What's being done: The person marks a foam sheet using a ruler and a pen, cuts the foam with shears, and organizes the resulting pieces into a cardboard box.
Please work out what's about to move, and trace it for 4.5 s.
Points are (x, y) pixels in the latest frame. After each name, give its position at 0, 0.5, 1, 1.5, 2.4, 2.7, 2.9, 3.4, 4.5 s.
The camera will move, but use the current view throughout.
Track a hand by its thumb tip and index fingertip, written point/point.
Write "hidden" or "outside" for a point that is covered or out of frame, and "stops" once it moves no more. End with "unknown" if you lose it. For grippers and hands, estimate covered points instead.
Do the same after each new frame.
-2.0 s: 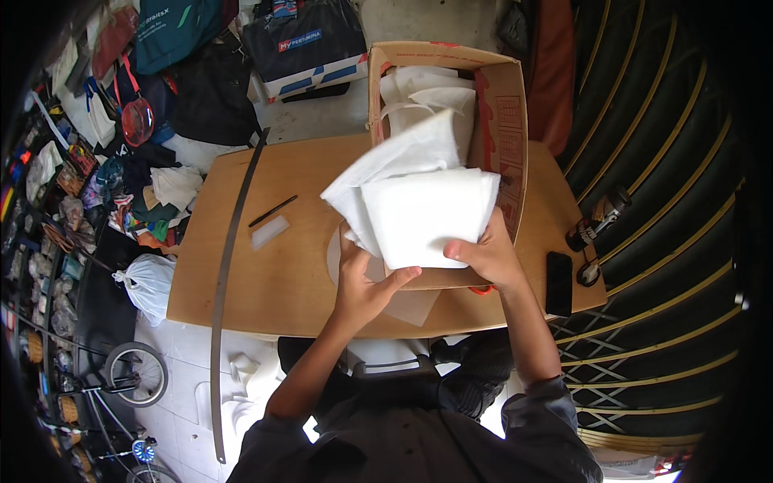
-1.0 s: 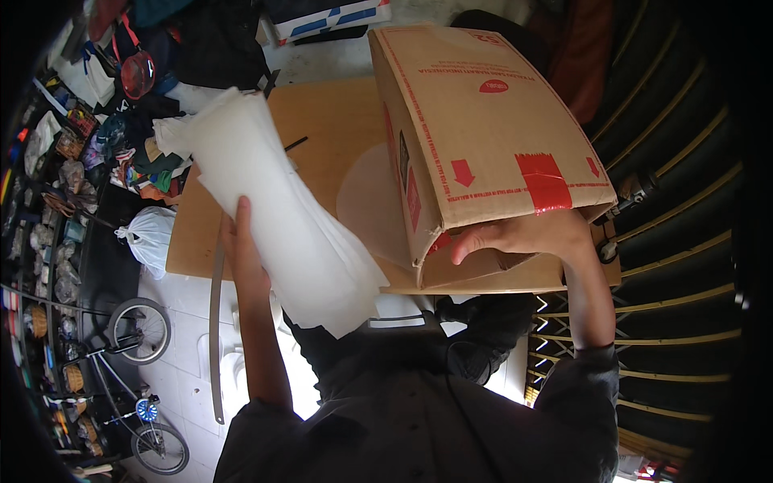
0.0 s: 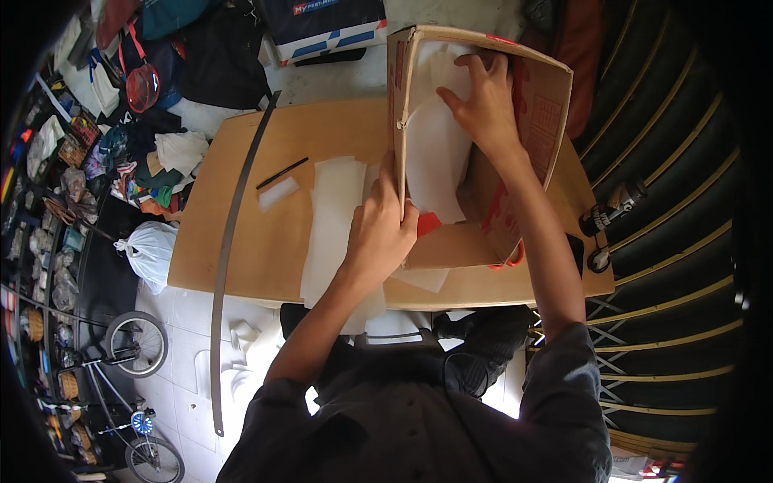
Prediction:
large bundle of white foam offcuts: (435, 139) (428, 129) (426, 122) (417, 116) (591, 90) (619, 123) (637, 178) (584, 230) (492, 216)
Nabati cardboard box: (473, 151) (467, 151) (463, 145) (466, 147) (459, 115) (458, 110) (466, 114) (468, 92) (449, 107)
left hand: (404, 203)/(387, 156) (404, 202)/(386, 158) (405, 198)/(385, 156) (404, 207)/(389, 156) (411, 155)/(403, 130) (408, 146)/(398, 123) (414, 141)/(402, 121) (421, 109)/(408, 100) (444, 235)/(434, 208)
right hand: (439, 90)/(461, 62) (423, 96)/(445, 61) (416, 115)/(430, 99) (424, 187)/(424, 134) (579, 120)/(588, 103) (673, 135)/(668, 120) (669, 198)/(657, 171) (599, 260)/(592, 237) (495, 262)/(501, 231)

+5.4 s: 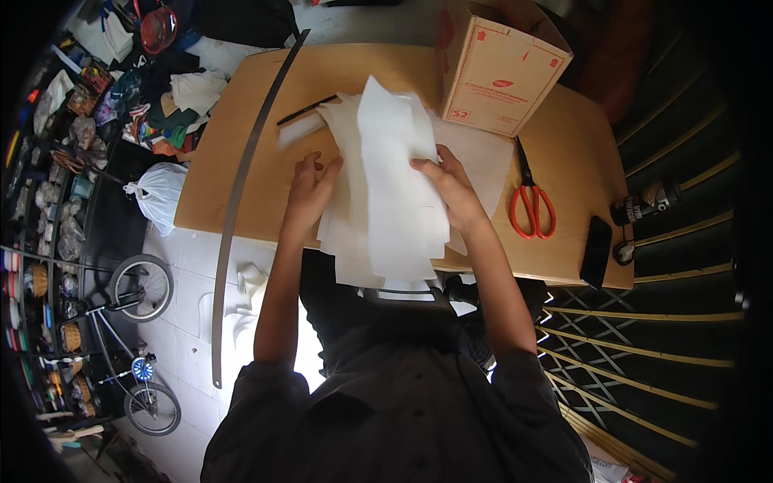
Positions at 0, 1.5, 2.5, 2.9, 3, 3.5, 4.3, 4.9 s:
large bundle of white foam offcuts: (386, 187) (307, 206) (280, 226) (310, 211) (291, 226) (273, 253) (263, 315) (263, 315)
left hand: (337, 157)/(320, 156) (314, 278)/(304, 241) (280, 256)/(261, 224) (309, 228)/(297, 209) (301, 240)/(289, 219) (282, 306)/(262, 281) (281, 354)/(254, 342) (322, 218)/(323, 212)
right hand: (413, 163)/(417, 150) (352, 270)/(353, 219) (400, 236)/(405, 203) (477, 235)/(489, 200) (472, 236)/(488, 196) (382, 258)/(386, 209) (375, 250)/(372, 225) (448, 231)/(444, 216)

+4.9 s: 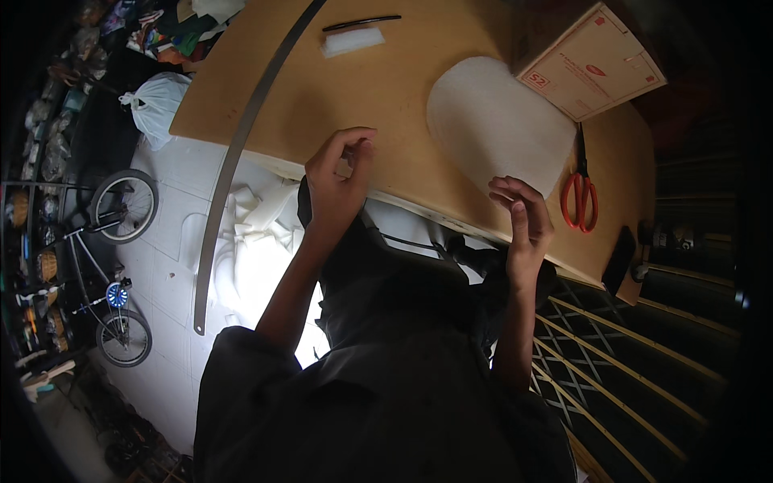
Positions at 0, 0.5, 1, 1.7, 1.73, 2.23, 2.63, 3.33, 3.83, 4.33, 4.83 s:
Nabati cardboard box: (586, 63) (586, 63) (586, 63) (598, 57) (602, 64) (599, 63) (584, 51) (593, 54) stops
small white foam scraps: (353, 42) (353, 42) (353, 42) (353, 42) (353, 42) (360, 44) (369, 41) (410, 69) (527, 118) (528, 129) (535, 110)
left hand: (367, 146)/(369, 139) (469, 150)/(470, 141) (463, 177)/(460, 159) (466, 148)/(467, 122) (455, 134)/(456, 109) (360, 52)/(361, 34) (383, 38)/(379, 38) (423, 81)/(418, 69) (539, 112)/(527, 114) (528, 121)/(529, 116) (540, 121)/(540, 106)
right hand: (514, 198)/(507, 179) (517, 195)/(513, 178) (592, 100)/(609, 77) (667, 90)/(681, 85) (672, 101)/(681, 92) (664, 115)/(671, 106) (662, 108)/(667, 97) (625, 130)/(633, 117) (531, 134)/(523, 119) (529, 139)/(514, 132) (547, 123)/(532, 120)

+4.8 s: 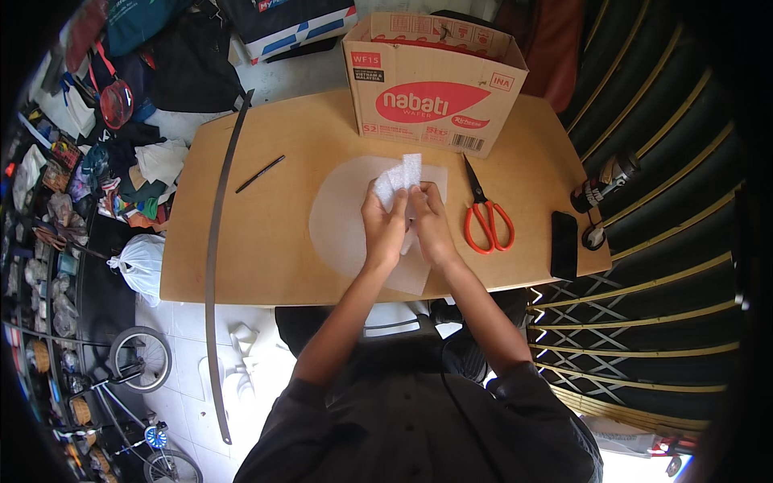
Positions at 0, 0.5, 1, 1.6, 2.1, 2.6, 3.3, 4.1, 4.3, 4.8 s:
small white foam scraps: (399, 184) (422, 132) (453, 12) hidden hidden hidden hidden hidden hidden hidden
rounded white foam sheet: (372, 223) (372, 223) (372, 223) (377, 221) (364, 230) (345, 233) (354, 232) (332, 226) (329, 223) (313, 213)
long metal ruler: (211, 258) (211, 258) (211, 258) (211, 258) (211, 258) (211, 258) (211, 258) (216, 269) (217, 272) (293, 268)
left hand: (405, 190)/(403, 177) (368, 147)/(404, 144) (425, 164)/(441, 166) (394, 197)/(405, 196) (341, 196)/(346, 151) (232, 272)/(284, 208) (253, 190)/(251, 178) (220, 304)/(213, 316) (226, 325)/(221, 339) (297, 383)/(290, 394)
right hand: (415, 186)/(408, 189) (410, 140)/(411, 133) (463, 29)/(461, 10) (458, 44)/(455, 24) (423, 202)/(417, 194) (399, 269)/(394, 256) (431, 258)/(425, 246) (397, 272)/(391, 255) (389, 270)/(383, 250) (359, 261)/(353, 241)

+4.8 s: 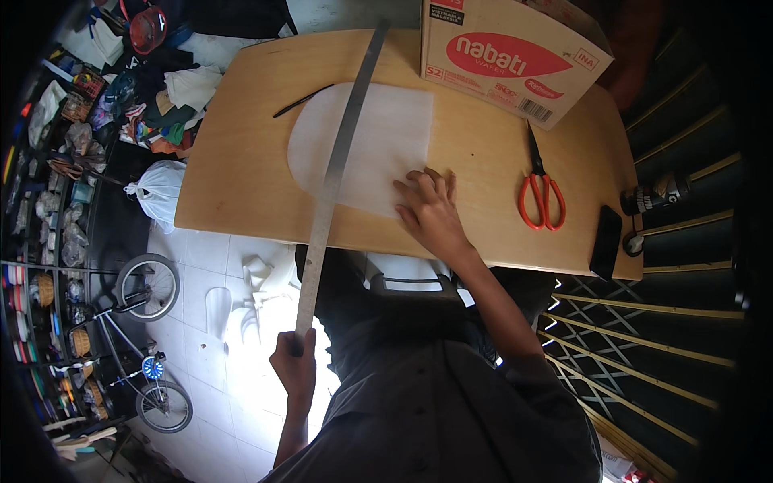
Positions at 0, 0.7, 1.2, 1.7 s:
long metal ruler: (325, 205) (362, 216) (363, 215) (346, 218)
left hand: (311, 331)/(301, 342) (329, 378)/(319, 389) (350, 328)/(344, 325) (325, 307)/(325, 312)
right hand: (402, 208)/(399, 185) (388, 200)/(373, 172) (387, 201)/(370, 177) (380, 197)/(385, 163)

